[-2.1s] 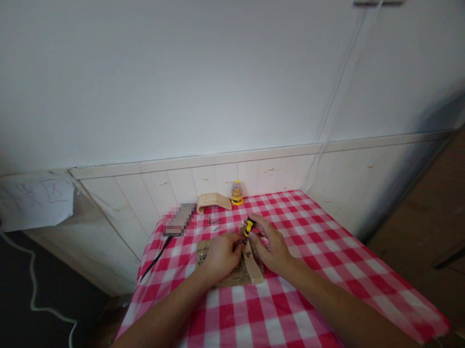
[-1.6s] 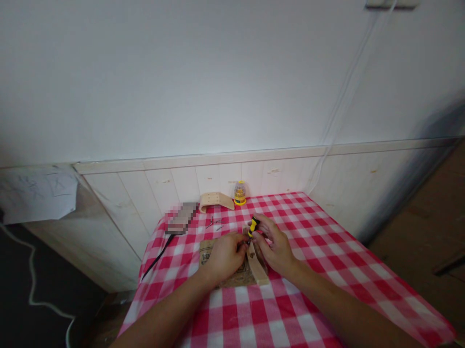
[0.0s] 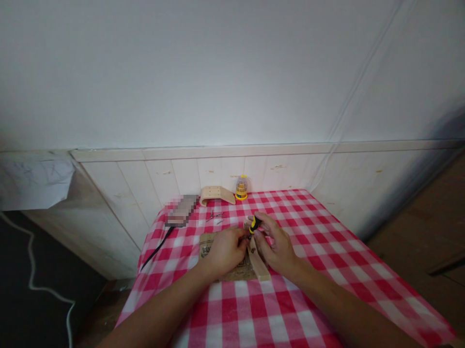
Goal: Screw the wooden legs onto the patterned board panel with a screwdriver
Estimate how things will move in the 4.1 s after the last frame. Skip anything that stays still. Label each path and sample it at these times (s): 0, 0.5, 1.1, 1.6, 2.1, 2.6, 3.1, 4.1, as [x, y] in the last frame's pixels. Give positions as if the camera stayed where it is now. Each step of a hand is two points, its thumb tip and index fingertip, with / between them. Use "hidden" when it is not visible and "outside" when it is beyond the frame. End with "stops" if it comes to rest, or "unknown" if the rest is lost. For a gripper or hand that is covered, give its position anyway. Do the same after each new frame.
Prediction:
yellow and black screwdriver: [254, 224] [255, 221] [256, 221] [256, 222] [265, 226] [259, 231] stops
left hand: [244, 239]/[250, 241] [244, 238]/[251, 240] [245, 239]/[251, 240] [245, 238]/[249, 242] [244, 238]/[249, 231] [247, 245]/[253, 247] [250, 248]/[255, 253] [248, 249]/[255, 251]
right hand: [257, 231]/[253, 213] [256, 227]/[255, 209] [255, 227]/[254, 210] [254, 227]/[253, 210] [262, 233]/[267, 212] [259, 238]/[259, 217] [259, 237]/[255, 217] [259, 237]/[255, 218]

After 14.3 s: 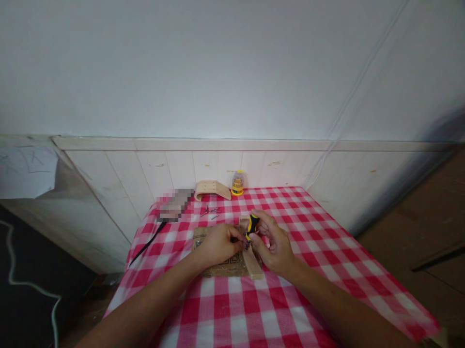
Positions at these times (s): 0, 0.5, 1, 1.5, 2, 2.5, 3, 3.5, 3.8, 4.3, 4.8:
yellow and black screwdriver: [252, 225] [252, 225] [253, 225] [251, 227] [251, 226] [251, 226] [251, 227] [251, 227] [252, 226] [259, 213] [254, 214]
left hand: [241, 245]/[249, 248] [242, 244]/[249, 248] [240, 245]/[248, 249] [240, 245]/[247, 248] [241, 245]/[249, 248] [241, 245]/[248, 248] [241, 245]/[248, 248] [241, 245]/[248, 248] [241, 244]/[248, 248] [243, 234]/[247, 232] [243, 236]/[248, 234]
right hand: [252, 233]/[252, 211] [252, 233]/[251, 212] [252, 234]/[251, 213] [253, 235]/[250, 213] [252, 235]/[250, 213] [252, 235]/[250, 213] [252, 235]/[250, 213] [252, 235]/[250, 214] [252, 234]/[250, 213] [257, 222]/[264, 200] [253, 223]/[257, 203]

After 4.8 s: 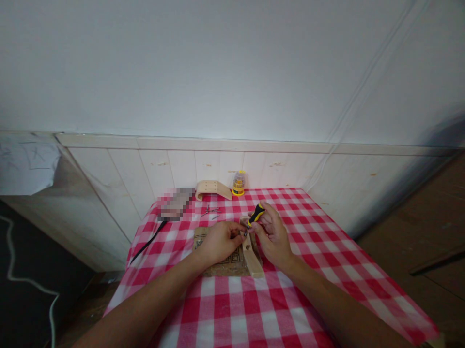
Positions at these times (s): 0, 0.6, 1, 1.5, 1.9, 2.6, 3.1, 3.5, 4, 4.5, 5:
yellow and black screwdriver: [256, 215] [255, 216] [256, 215] [256, 216] [256, 215] [254, 216] [256, 212] [277, 199] [248, 199] [235, 207] [240, 212]
left hand: [244, 237]/[249, 234] [244, 237]/[249, 234] [244, 236]/[249, 234] [244, 237]/[249, 235] [244, 237]/[249, 235] [243, 237]/[248, 237] [243, 236]/[247, 234] [241, 237]/[241, 239] [252, 203]/[251, 208] [239, 207]/[239, 211] [244, 216]/[243, 213]
right hand: [255, 223]/[259, 203] [255, 223]/[258, 204] [255, 222]/[257, 203] [255, 223]/[259, 203] [256, 223]/[260, 203] [253, 223]/[255, 204] [254, 218]/[260, 196] [273, 200]/[276, 198] [249, 211]/[257, 203] [245, 226]/[241, 222] [243, 225]/[239, 224]

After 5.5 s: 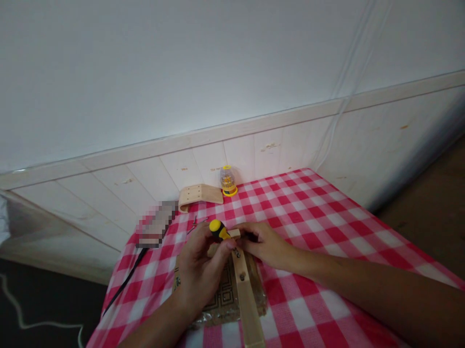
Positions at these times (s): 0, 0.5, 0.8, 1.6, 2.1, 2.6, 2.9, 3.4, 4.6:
left hand: [230, 239]/[226, 232] [230, 240]/[229, 235] [227, 242]/[215, 216] [232, 243]/[223, 218] [230, 244]/[222, 218] [231, 244]/[225, 220] [233, 242]/[226, 217] stops

